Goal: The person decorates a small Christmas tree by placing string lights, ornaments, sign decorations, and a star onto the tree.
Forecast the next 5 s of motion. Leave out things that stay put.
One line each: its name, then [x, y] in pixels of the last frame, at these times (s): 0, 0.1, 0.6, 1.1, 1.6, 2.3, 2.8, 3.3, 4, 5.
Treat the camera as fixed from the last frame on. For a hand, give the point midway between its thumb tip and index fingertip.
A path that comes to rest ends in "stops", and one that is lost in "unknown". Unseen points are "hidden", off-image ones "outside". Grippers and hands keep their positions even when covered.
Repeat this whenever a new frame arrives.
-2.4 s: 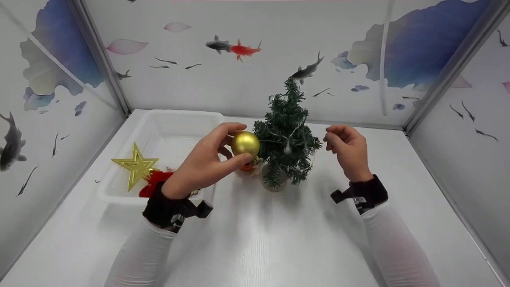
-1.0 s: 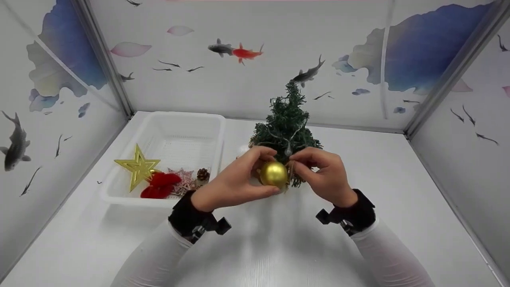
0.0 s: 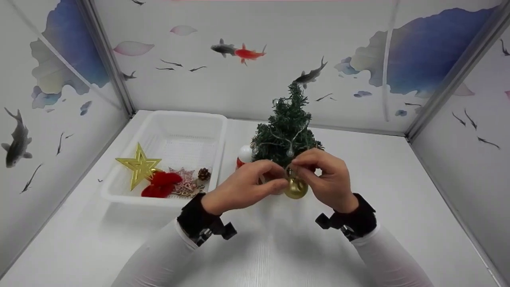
gold ball ornament: [296, 187] [292, 191] [291, 194] [282, 200] [281, 201] [268, 205] [254, 204] [257, 190] [261, 179] [263, 182]
left hand: [290, 183] [290, 180] [292, 187] [292, 187] [289, 184] [268, 185] [257, 184] [261, 171] [275, 156] [272, 165]
right hand: [298, 167] [297, 167] [295, 169] [294, 171] [293, 171] [285, 184] [278, 188] [274, 178] [287, 164] [282, 171]

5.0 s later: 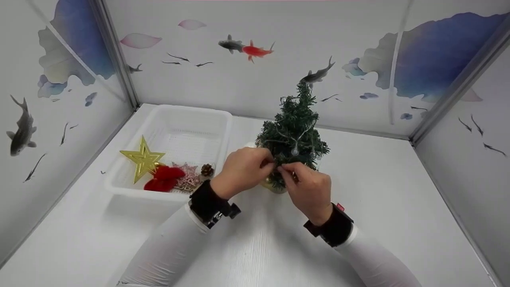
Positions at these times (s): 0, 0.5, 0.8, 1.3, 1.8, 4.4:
pine cone ornament: [207, 170] [207, 170] [207, 170] [207, 170] [207, 170] [281, 163]
left hand: [276, 164] [271, 163] [262, 154] [236, 141] [215, 145] [286, 167]
right hand: [286, 170] [290, 167] [305, 158] [335, 139] [330, 147] [300, 167]

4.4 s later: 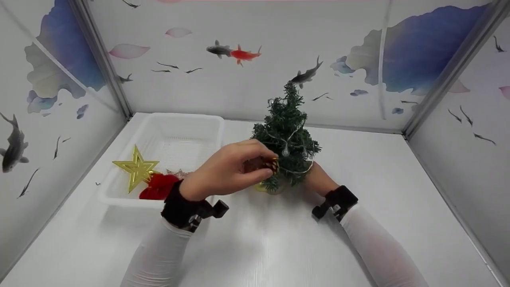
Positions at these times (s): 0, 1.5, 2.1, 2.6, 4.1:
pine cone ornament: [269, 165] [282, 171] [296, 180] [293, 183] [299, 177]
left hand: [276, 168] [291, 172] [295, 175] [294, 177] [296, 168]
right hand: [294, 167] [305, 168] [305, 170] [303, 173] [305, 164]

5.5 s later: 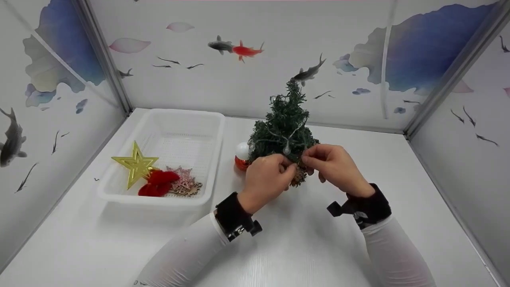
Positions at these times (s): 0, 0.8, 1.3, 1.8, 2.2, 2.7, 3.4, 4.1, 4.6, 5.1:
pink glitter star ornament: [182, 176] [182, 176] [182, 176] [182, 176] [182, 176] [182, 176] [182, 176] [186, 176] [186, 174] [188, 166]
left hand: [295, 168] [298, 186] [292, 184] [293, 187] [291, 180] [243, 143] [191, 152] [192, 180] stops
right hand: [306, 162] [302, 168] [302, 170] [306, 165] [321, 149] [316, 155] [300, 161] [297, 165] stops

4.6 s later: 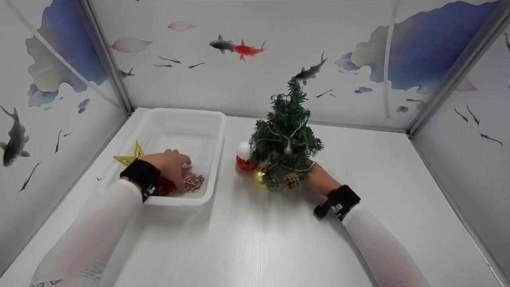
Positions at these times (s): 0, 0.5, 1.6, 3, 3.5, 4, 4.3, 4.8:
pink glitter star ornament: [187, 174] [189, 165] [193, 148] [255, 140] [272, 156] [278, 163] stops
left hand: [193, 179] [192, 175] [202, 144] [253, 138] [271, 155] [278, 162] stops
right hand: [299, 164] [298, 162] [296, 161] [332, 132] [307, 152] [299, 160] [300, 162] [288, 181]

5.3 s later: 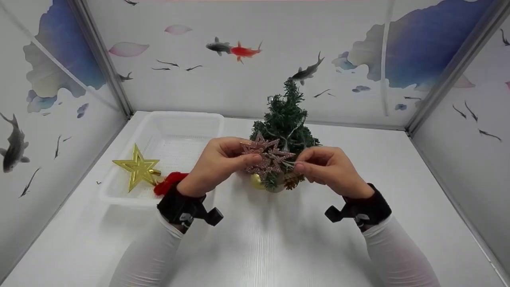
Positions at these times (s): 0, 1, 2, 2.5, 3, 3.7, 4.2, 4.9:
pink glitter star ornament: [266, 157] [288, 159] [283, 153] [277, 147] [278, 146] [276, 156] stops
left hand: [265, 155] [275, 163] [286, 124] [276, 116] [275, 115] [272, 137] [257, 138] [272, 199]
right hand: [301, 170] [297, 124] [289, 117] [289, 111] [289, 113] [300, 130] [321, 133] [304, 158]

